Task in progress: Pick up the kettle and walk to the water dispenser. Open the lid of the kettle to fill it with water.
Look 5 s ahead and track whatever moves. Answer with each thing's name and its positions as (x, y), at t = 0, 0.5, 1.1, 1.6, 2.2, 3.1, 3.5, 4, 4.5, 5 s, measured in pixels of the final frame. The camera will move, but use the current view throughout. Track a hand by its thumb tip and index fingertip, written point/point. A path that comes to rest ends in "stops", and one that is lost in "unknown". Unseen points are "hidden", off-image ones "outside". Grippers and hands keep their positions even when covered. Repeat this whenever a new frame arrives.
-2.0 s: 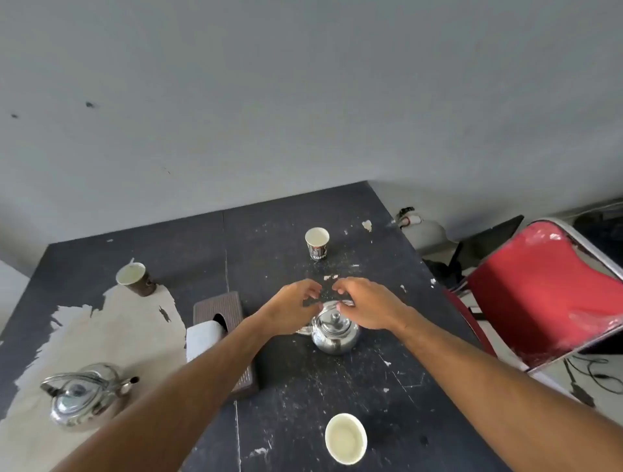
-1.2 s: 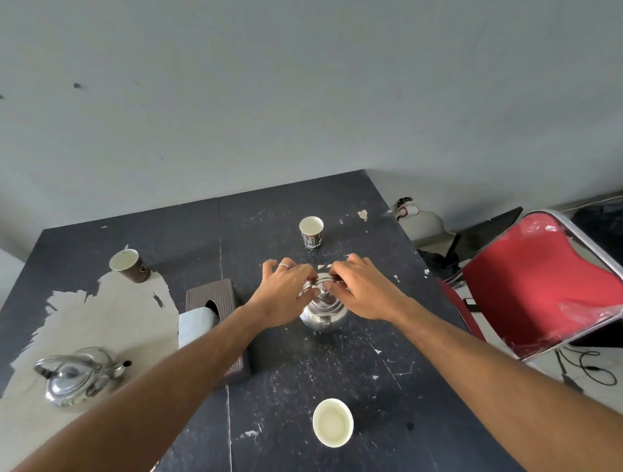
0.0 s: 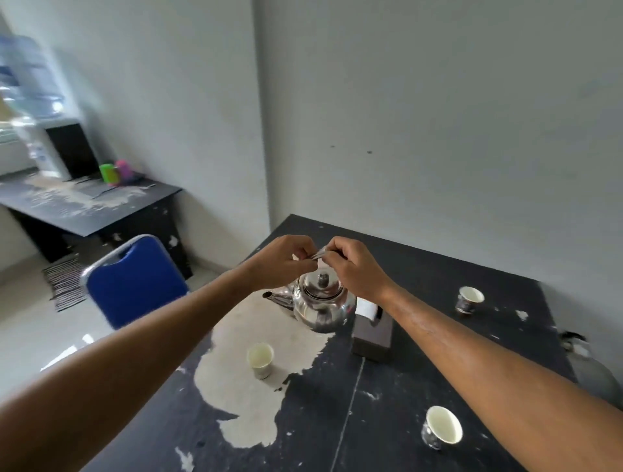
steel kettle: (322, 303) (17, 329) outside outside outside outside outside outside (9, 162) (9, 164)
round steel kettle lid: (322, 284) (25, 309) outside outside outside outside outside (6, 152) (16, 165) (16, 167)
left hand: (311, 266)/(311, 267) (12, 281)/(11, 293) outside outside outside outside outside (8, 148)/(7, 151) (19, 162)/(18, 164) (18, 165)/(16, 166)
right hand: (323, 254)/(330, 266) (37, 271)/(51, 285) outside outside outside outside outside (11, 147)/(8, 149) (21, 162)/(19, 163) (22, 166)/(19, 167)

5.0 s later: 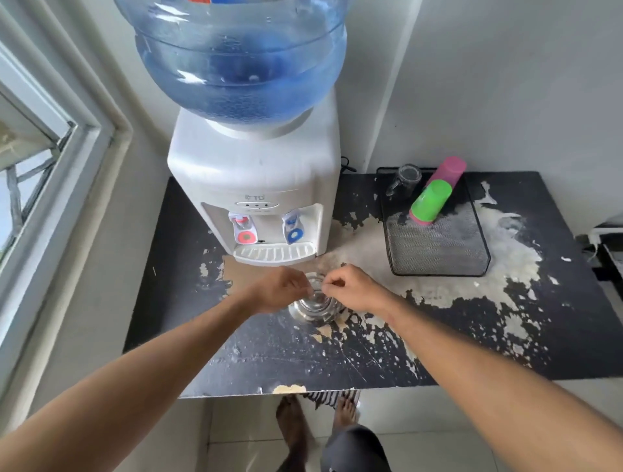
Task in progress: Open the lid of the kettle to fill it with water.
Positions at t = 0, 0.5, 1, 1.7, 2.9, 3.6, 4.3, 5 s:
steel kettle: (314, 305) (316, 298) (311, 300) (315, 300) (315, 300) (305, 286) (293, 259) (294, 261)
round steel kettle lid: (314, 296) (316, 292) (314, 293) (325, 275) hidden hidden hidden (354, 297)
left hand: (313, 290)/(310, 295) (312, 330)/(301, 276) (318, 316)/(304, 273) (318, 312)/(306, 269) (309, 301)/(263, 273) (296, 282)/(291, 290) (286, 255)/(281, 262) (288, 252)/(292, 260)
right hand: (321, 286)/(320, 293) (325, 324)/(326, 277) (314, 301)/(315, 282) (330, 274)/(330, 271) (337, 280)/(337, 278) (316, 270)/(320, 271) (305, 245)/(308, 251) (309, 233)/(304, 235)

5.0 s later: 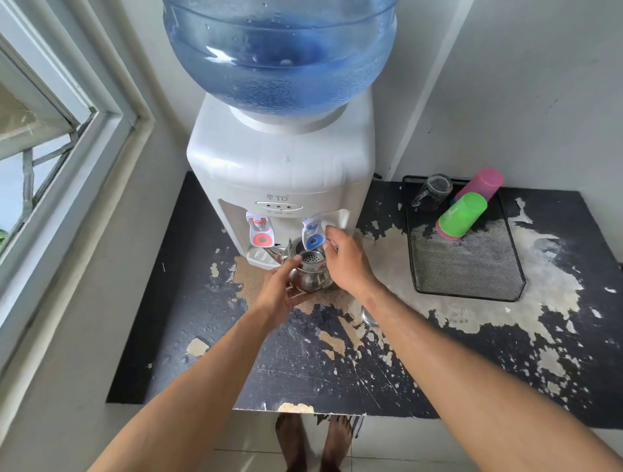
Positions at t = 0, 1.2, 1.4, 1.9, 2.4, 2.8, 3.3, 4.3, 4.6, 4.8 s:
blue dispenser tap lever: (313, 238) (329, 236) (330, 236) (330, 235) (330, 235) (331, 235) (331, 235) (319, 248) (309, 239) (311, 239)
left hand: (305, 259)/(308, 268) (297, 252)/(293, 261) (296, 253)/(295, 261) (298, 254)/(298, 261) (299, 256)/(296, 263) (299, 255)/(298, 261) (298, 256)/(295, 261) (298, 260)/(302, 264) stops
right hand: (330, 241)/(324, 242) (341, 228)/(336, 226) (342, 228)/(338, 227) (342, 228)/(340, 230) (343, 226)/(340, 234) (344, 226)/(340, 239) (343, 227)/(340, 238) (333, 248)/(329, 257) (323, 248)/(320, 253) (331, 244)/(326, 242)

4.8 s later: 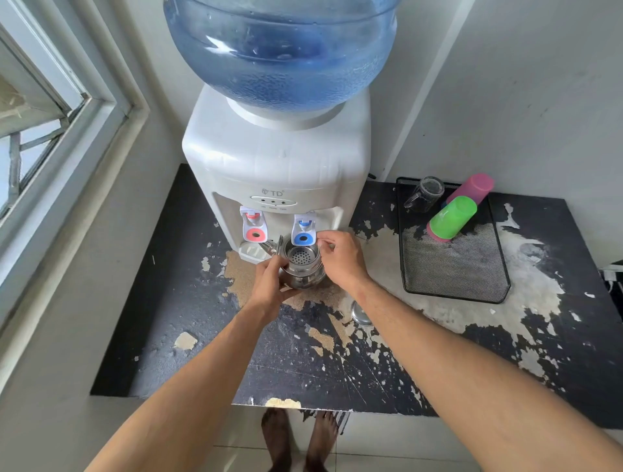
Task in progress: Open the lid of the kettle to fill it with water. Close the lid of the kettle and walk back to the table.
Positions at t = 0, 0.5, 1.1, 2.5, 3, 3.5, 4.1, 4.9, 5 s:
steel kettle: (303, 265) (303, 277) (321, 314) stops
round steel kettle lid: (359, 312) hidden hidden (323, 308) stops
left hand: (290, 263)/(294, 265) (291, 277)/(289, 279) (307, 326)/(306, 320) (307, 295)/(307, 282) (316, 316)/(319, 297) (315, 316)/(318, 297) (309, 339)/(310, 327) (306, 319)/(313, 290) (307, 313)/(313, 294)
right hand: (323, 242)/(318, 239) (322, 263)/(321, 259) (338, 305)/(342, 287) (325, 310)/(322, 299) (326, 311)/(320, 298) (327, 313)/(321, 297) (328, 349)/(330, 333) (337, 318)/(334, 314) (341, 308)/(337, 306)

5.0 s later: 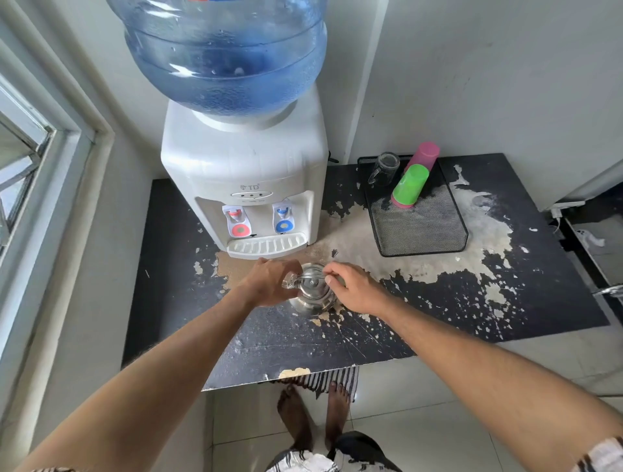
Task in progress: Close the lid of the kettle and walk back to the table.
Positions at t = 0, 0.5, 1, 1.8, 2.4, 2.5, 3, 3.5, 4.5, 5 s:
steel kettle: (312, 289) (313, 288) (378, 273) outside outside outside outside outside outside outside
round steel kettle lid: (312, 280) (314, 280) (380, 260) outside outside outside outside outside outside outside
left hand: (300, 290)/(302, 272) (306, 274)/(304, 273) (382, 235)/(371, 252) outside outside outside outside outside outside outside
right hand: (328, 278)/(324, 277) (320, 270)/(322, 273) (390, 240)/(396, 252) outside outside outside outside outside outside outside

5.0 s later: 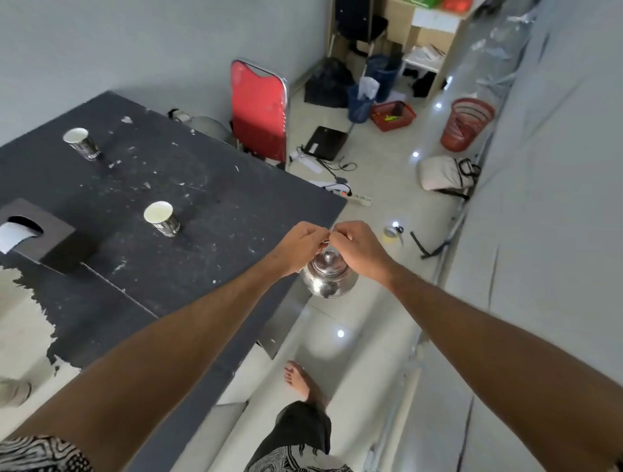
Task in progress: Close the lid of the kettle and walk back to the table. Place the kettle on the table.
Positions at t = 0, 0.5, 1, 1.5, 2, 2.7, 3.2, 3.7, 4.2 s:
steel kettle: (329, 272) (264, 194) (205, 166) (163, 160) (147, 165) (147, 176) stops
round steel kettle lid: (329, 261) (261, 183) (199, 156) (157, 150) (141, 155) (140, 167) stops
left hand: (325, 234)/(316, 249) (250, 159)/(244, 165) (184, 134)/(182, 149) (137, 130)/(138, 134) (121, 135)/(122, 142) (120, 148)/(126, 159) (116, 143)/(110, 139) (70, 168)/(53, 159) outside
right hand: (332, 233)/(344, 247) (256, 154)/(269, 158) (188, 125)/(202, 125) (141, 123)/(155, 122) (126, 132)/(137, 130) (124, 145)/(134, 148) (121, 132)/(117, 136) (73, 156)/(68, 159) outside

